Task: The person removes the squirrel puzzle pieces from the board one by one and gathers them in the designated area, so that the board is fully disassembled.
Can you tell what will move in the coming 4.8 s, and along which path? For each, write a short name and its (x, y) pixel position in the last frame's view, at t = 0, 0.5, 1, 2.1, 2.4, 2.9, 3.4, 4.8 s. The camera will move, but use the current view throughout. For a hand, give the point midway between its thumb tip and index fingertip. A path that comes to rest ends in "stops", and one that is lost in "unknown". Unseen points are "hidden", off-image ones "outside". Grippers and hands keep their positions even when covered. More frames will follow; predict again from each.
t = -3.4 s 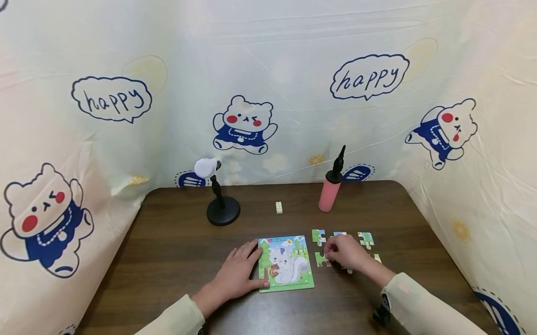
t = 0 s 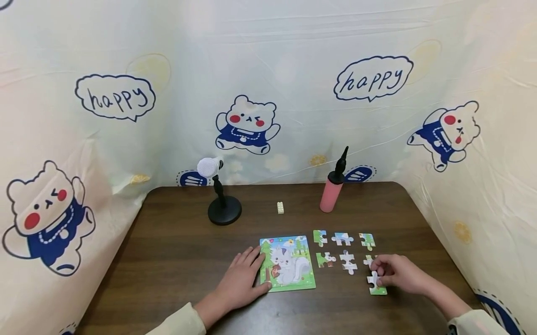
white squirrel-body puzzle piece: (287, 277) (287, 277) (287, 277) (287, 277) (285, 279) (285, 279) (286, 278) (351, 284)
right hand: (366, 279) (368, 280) (365, 277) (279, 275) (279, 278) (281, 279) (281, 278) (346, 277)

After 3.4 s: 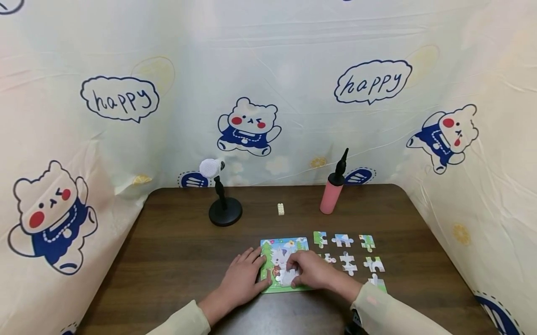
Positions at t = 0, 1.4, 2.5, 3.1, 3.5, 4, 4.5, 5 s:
white squirrel-body puzzle piece: (287, 278) (351, 285) stops
green and brown corner puzzle piece: (274, 279) (274, 279) (274, 279) (274, 279) (274, 279) (271, 278) (273, 278) (285, 275)
right hand: (282, 279) (346, 278) (346, 281) (310, 264) (269, 274) (263, 277) (265, 276) (276, 269)

